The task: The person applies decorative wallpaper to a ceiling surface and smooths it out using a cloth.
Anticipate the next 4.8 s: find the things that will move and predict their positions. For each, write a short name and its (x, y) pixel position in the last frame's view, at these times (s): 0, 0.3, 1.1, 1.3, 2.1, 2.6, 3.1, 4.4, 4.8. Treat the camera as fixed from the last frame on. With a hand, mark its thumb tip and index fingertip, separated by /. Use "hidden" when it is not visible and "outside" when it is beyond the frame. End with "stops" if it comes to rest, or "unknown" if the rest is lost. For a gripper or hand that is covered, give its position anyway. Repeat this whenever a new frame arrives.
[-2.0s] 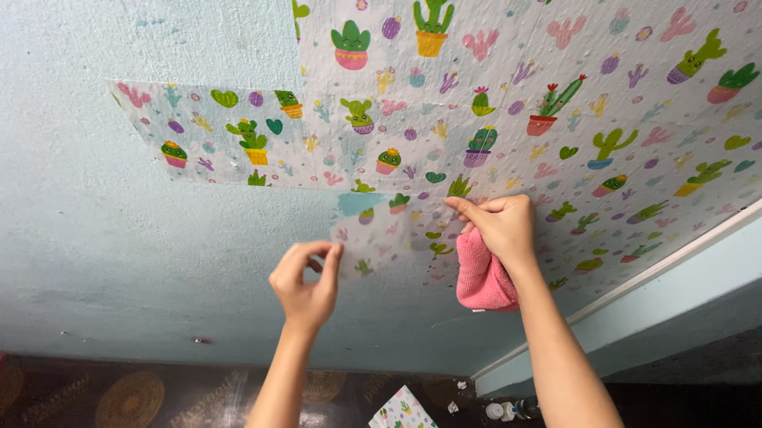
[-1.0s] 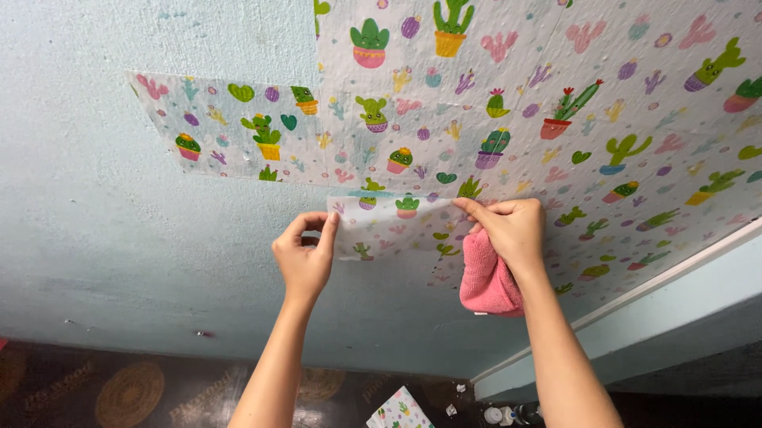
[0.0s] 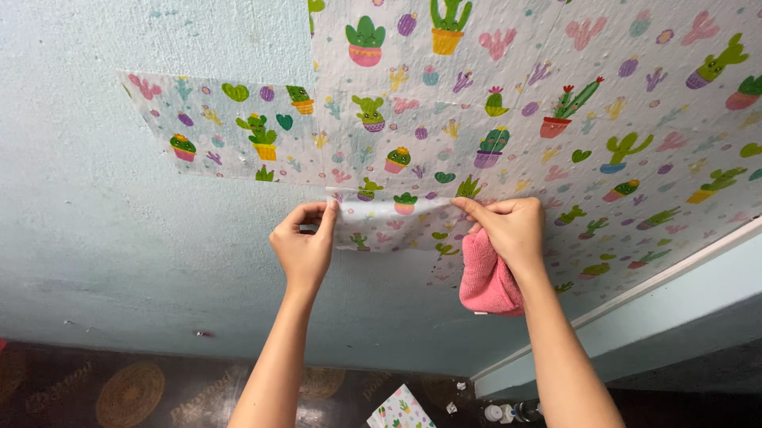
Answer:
small cactus-print wallpaper piece: (393, 221) (393, 221) (395, 224) (395, 224) (398, 222) (408, 223) (409, 220) (394, 221) (394, 220)
pink cloth: (488, 278) (488, 279) (490, 280) (490, 280) (496, 292) (486, 289) (486, 284) (468, 337) (448, 342)
left hand: (332, 202)/(329, 206) (332, 200)/(327, 207) (360, 209)/(341, 218) (354, 194)/(331, 207) (360, 188)/(350, 217) (409, 196)/(386, 206) (406, 196)/(386, 208) (338, 255)/(343, 249) (343, 240)/(345, 236)
right hand: (461, 203)/(468, 218) (462, 203)/(468, 215) (463, 204)/(470, 217) (462, 204)/(470, 217) (482, 216)/(486, 231) (456, 218)/(478, 241) (446, 216)/(482, 242) (457, 256)/(454, 257) (439, 262)/(435, 263)

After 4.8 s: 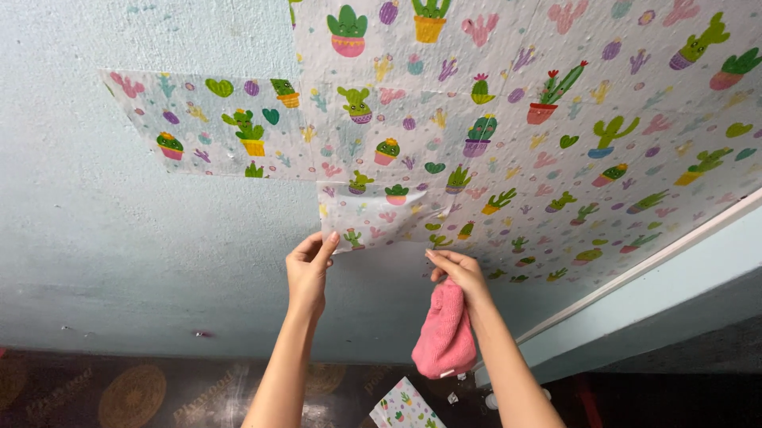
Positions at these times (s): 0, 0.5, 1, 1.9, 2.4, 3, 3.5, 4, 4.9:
pink cloth: (443, 334) (442, 319) (451, 294) (448, 302) (447, 306) (443, 313) (440, 323) (429, 333) (426, 330)
left hand: (334, 237)/(336, 234) (333, 211)/(328, 213) (328, 195)/(320, 204) (317, 231)/(317, 233) (361, 265)/(358, 255) (385, 254)/(384, 252) (387, 252)/(388, 255) (387, 257)/(389, 261) (439, 327)/(434, 289)
right hand: (432, 255)/(428, 257) (431, 241)/(429, 244) (460, 217)/(457, 220) (456, 227)/(450, 220) (445, 231)/(441, 226) (449, 239)/(446, 236) (438, 249)/(434, 248) (431, 253)/(425, 255) (460, 262)/(453, 266)

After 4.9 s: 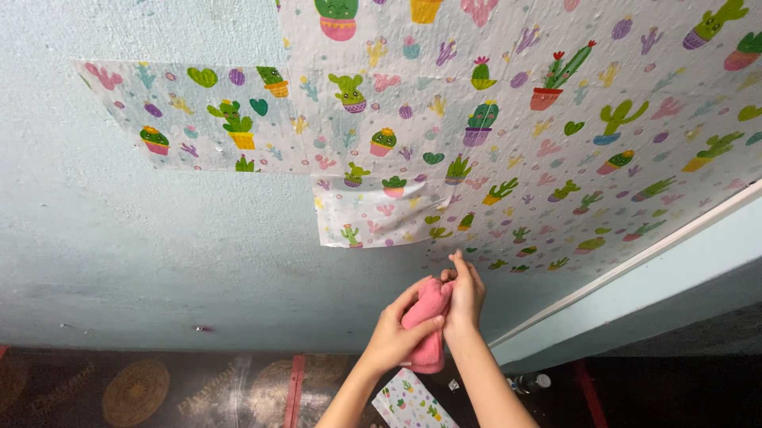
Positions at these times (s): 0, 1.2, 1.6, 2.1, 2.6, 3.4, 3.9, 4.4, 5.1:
pink cloth: (425, 323) (303, 301) (303, 310) (298, 305) (285, 319) (292, 323) stops
left hand: (438, 320)/(432, 282) (283, 284)/(289, 268) (281, 292)/(280, 270) (272, 290)/(280, 274) (259, 299)/(272, 282) (265, 303)/(276, 286) (272, 301)/(282, 284) (269, 300)/(282, 284) (263, 307)/(276, 292)
right hand: (459, 253)/(451, 257) (439, 249)/(434, 250) (442, 258)/(437, 261) (438, 242)/(433, 247) (435, 235)/(430, 239) (450, 233)/(480, 211) (442, 238)/(423, 212) (437, 223)/(427, 182) (422, 219)/(414, 180)

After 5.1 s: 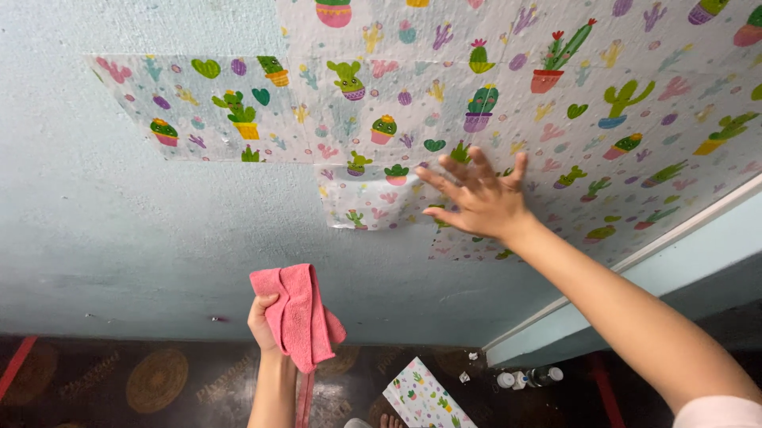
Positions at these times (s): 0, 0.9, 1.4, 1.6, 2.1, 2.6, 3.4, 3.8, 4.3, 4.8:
small cactus-print wallpaper piece: (382, 197) (380, 197) (380, 198) (380, 197) (382, 198) (384, 209) (377, 204) (369, 198) (365, 195) (363, 193)
pink cloth: (299, 314) (325, 307) (320, 299) (322, 281) (334, 279) (337, 299) (318, 278) (310, 266) (307, 260) (305, 259)
left hand: (271, 296)/(283, 281) (328, 251)/(331, 254) (325, 241)/(318, 209) (333, 210)/(332, 205) (334, 213)/(324, 211) (334, 238)/(331, 233) (322, 212)/(317, 211) (321, 198)/(317, 198) stops
right hand: (427, 210)/(418, 170) (430, 208)/(435, 171) (430, 202)/(434, 169) (429, 202)/(436, 175) (445, 177)/(472, 143) (443, 157)/(464, 123) (390, 222)/(431, 183) (373, 211)/(418, 174) (365, 205)/(381, 170) (369, 206)/(390, 172)

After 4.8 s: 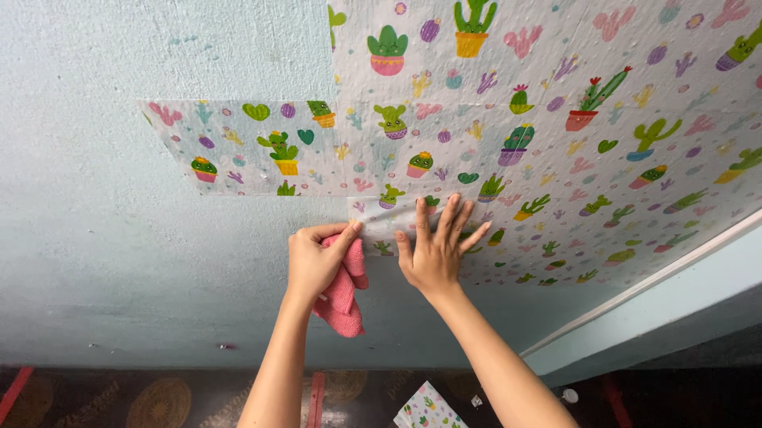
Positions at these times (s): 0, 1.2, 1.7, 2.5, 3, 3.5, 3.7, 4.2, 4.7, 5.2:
small cactus-print wallpaper piece: (398, 222) (411, 225) (402, 223) (412, 228) (429, 243) (447, 255) (446, 254) (439, 275) (414, 279) (404, 275)
pink cloth: (343, 290) (345, 296) (339, 295) (346, 307) (378, 334) (396, 356) (397, 361) (384, 369) (357, 361) (357, 361)
left hand: (357, 226)/(351, 224) (357, 229)/(348, 227) (356, 224)/(348, 224) (360, 244)/(355, 240) (374, 280)/(373, 272) (391, 307)/(390, 298) (393, 310)/(391, 301) (378, 311)/(378, 300) (358, 290)/(353, 283) (351, 284)/(345, 265)
right hand: (400, 234)/(423, 201) (422, 240)/(454, 206) (403, 229)/(445, 193) (421, 250)/(448, 221) (495, 238)/(494, 232) (506, 231)/(497, 224) (499, 234)/(499, 222) (491, 255)/(490, 233) (473, 268)/(471, 263) (473, 259)/(471, 257)

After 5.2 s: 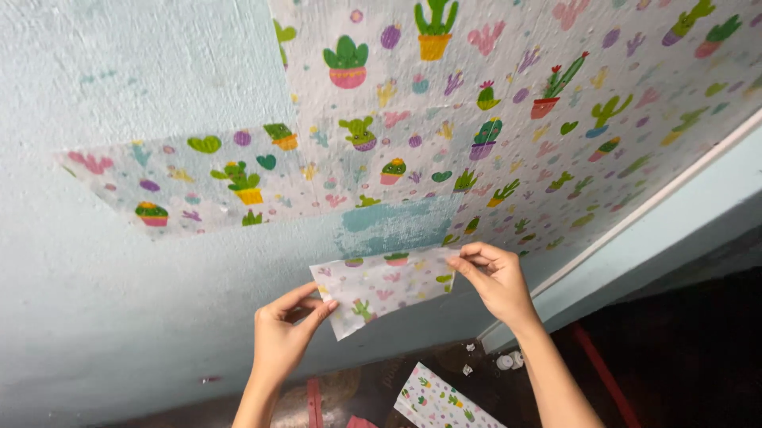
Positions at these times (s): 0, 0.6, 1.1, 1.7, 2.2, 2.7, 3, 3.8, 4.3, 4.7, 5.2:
small cactus-print wallpaper piece: (386, 285) (393, 258) (385, 235) (388, 237) (390, 247) (391, 236) stops
left hand: (328, 304)/(319, 283) (328, 263)/(325, 261) (322, 239)/(318, 237) (322, 244)/(320, 241) (321, 241)/(319, 242) (324, 234)/(319, 231) (322, 232)/(319, 232) (321, 227)/(319, 230) stops
right hand: (457, 260)/(455, 256) (459, 233)/(456, 236) (454, 212)/(453, 213) (457, 216)/(457, 215) (460, 222)/(463, 218) (455, 214)/(455, 213) (456, 216)/(457, 216) (456, 209)/(456, 209) stops

